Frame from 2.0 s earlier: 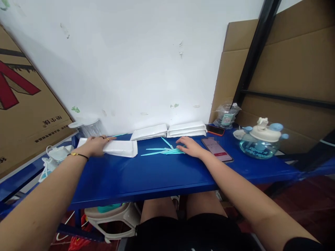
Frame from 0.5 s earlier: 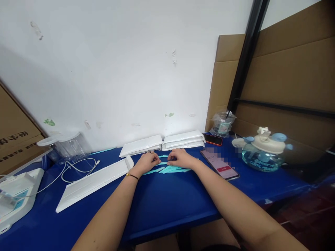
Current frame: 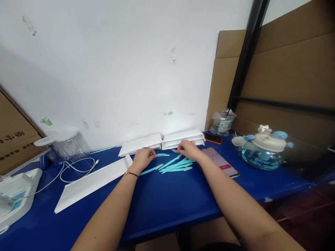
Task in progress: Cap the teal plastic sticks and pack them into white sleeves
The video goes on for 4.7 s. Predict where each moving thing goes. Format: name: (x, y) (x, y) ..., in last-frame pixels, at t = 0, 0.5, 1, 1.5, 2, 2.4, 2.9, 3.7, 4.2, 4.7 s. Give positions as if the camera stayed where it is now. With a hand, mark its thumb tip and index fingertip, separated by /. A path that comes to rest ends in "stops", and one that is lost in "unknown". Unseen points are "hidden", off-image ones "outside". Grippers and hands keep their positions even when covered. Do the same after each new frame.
left hand: (156, 156)/(155, 157) (164, 159)/(163, 156) (151, 159)/(148, 156) (157, 160)/(156, 160) (161, 157)/(161, 155) (162, 156)/(162, 160) (154, 155)/(155, 153) (152, 157)/(153, 151) (163, 159)/(162, 161) (162, 160)/(162, 157)
right hand: (177, 152)/(179, 153) (178, 159)/(178, 158) (182, 150)/(182, 149) (171, 158)/(170, 158) (184, 163)/(183, 159) (177, 156)/(178, 155) (194, 162)/(193, 158) (189, 158)/(190, 155) (180, 158)/(181, 157) (191, 166)/(189, 163)

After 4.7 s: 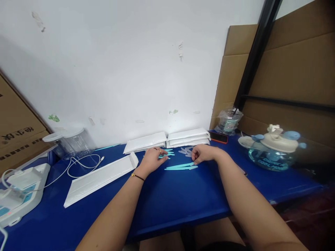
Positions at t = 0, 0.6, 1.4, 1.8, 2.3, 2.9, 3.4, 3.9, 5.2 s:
left hand: (167, 158)/(167, 155) (163, 154)/(164, 156) (170, 158)/(169, 162) (162, 150)/(162, 153) (162, 149)/(162, 153) (163, 150)/(163, 153) (171, 165)/(169, 166) (159, 159)/(159, 159) (161, 155)/(160, 155)
right hand: (196, 164)/(194, 161) (188, 154)/(187, 155) (186, 161)/(185, 159) (189, 144)/(188, 143) (187, 141)/(186, 142) (182, 143)/(181, 144) (186, 164)/(185, 164) (190, 158)/(188, 159) (181, 145)/(181, 146)

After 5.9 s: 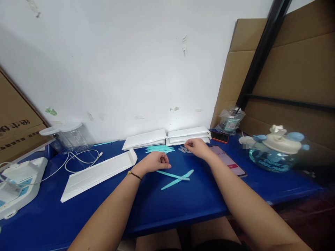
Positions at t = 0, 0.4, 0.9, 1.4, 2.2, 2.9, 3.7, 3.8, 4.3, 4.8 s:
left hand: (170, 167)/(167, 165) (156, 156)/(155, 156) (160, 151)/(159, 152) (163, 152)/(162, 152) (182, 188)/(181, 168) (163, 155)/(163, 154) (166, 154)/(166, 157) (166, 155)/(166, 157) (168, 156)/(167, 158) (160, 154)/(159, 152)
right hand: (185, 148)/(184, 149) (180, 151)/(181, 151) (180, 147)/(179, 145) (177, 148)/(177, 145) (191, 150)/(193, 150) (183, 153)/(181, 153) (179, 154)/(177, 156) (179, 155)/(177, 156) (177, 157)/(176, 157) (191, 146)/(188, 145)

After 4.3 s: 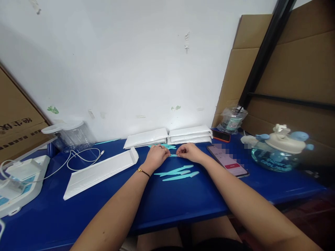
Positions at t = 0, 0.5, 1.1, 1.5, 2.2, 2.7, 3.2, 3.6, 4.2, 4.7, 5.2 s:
left hand: (170, 155)/(169, 156) (162, 152)/(160, 151) (161, 150)/(160, 153) (161, 148)/(162, 151) (163, 147)/(164, 148) (165, 148)/(166, 149) (165, 153)/(166, 149) (164, 154)/(165, 153) (164, 155)/(165, 155) (166, 156)/(167, 156) (166, 153)/(166, 147)
right hand: (179, 156)/(177, 156) (193, 145)/(190, 144) (184, 145)/(183, 146) (189, 143)/(185, 144) (186, 140)/(185, 138) (180, 143)/(181, 144) (193, 154)/(193, 153) (184, 151)/(183, 152) (184, 153)/(182, 153) (183, 156)/(182, 155) (201, 146)/(197, 145)

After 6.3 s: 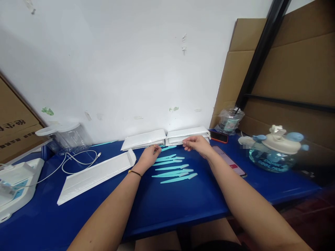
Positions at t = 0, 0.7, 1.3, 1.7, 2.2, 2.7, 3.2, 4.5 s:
left hand: (160, 150)/(161, 152) (160, 150)/(161, 152) (162, 156)/(161, 159) (161, 150)/(160, 154) (162, 150)/(161, 154) (162, 152)/(161, 146) (159, 154)/(161, 153) (162, 157)/(160, 158)
right hand: (183, 143)/(183, 143) (181, 145)/(180, 144) (188, 149)/(188, 151) (182, 147)/(181, 145) (179, 150)/(180, 148) (196, 142)/(193, 141) (186, 151)/(183, 152) (178, 144)/(181, 146)

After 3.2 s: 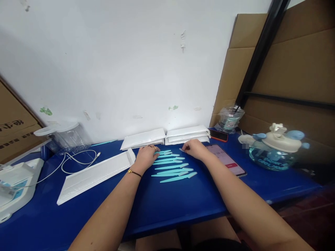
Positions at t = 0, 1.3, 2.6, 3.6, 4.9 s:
bunch of teal plastic sticks: (173, 167) (173, 167) (173, 167) (173, 168) (180, 167)
left hand: (159, 154)/(160, 152) (161, 156)/(160, 157) (163, 152)/(161, 153) (170, 180)/(169, 161) (187, 165)/(183, 166)
right hand: (185, 150)/(183, 151) (178, 143)/(180, 145) (177, 143)/(178, 144) (179, 183)/(170, 158) (165, 157)/(166, 151)

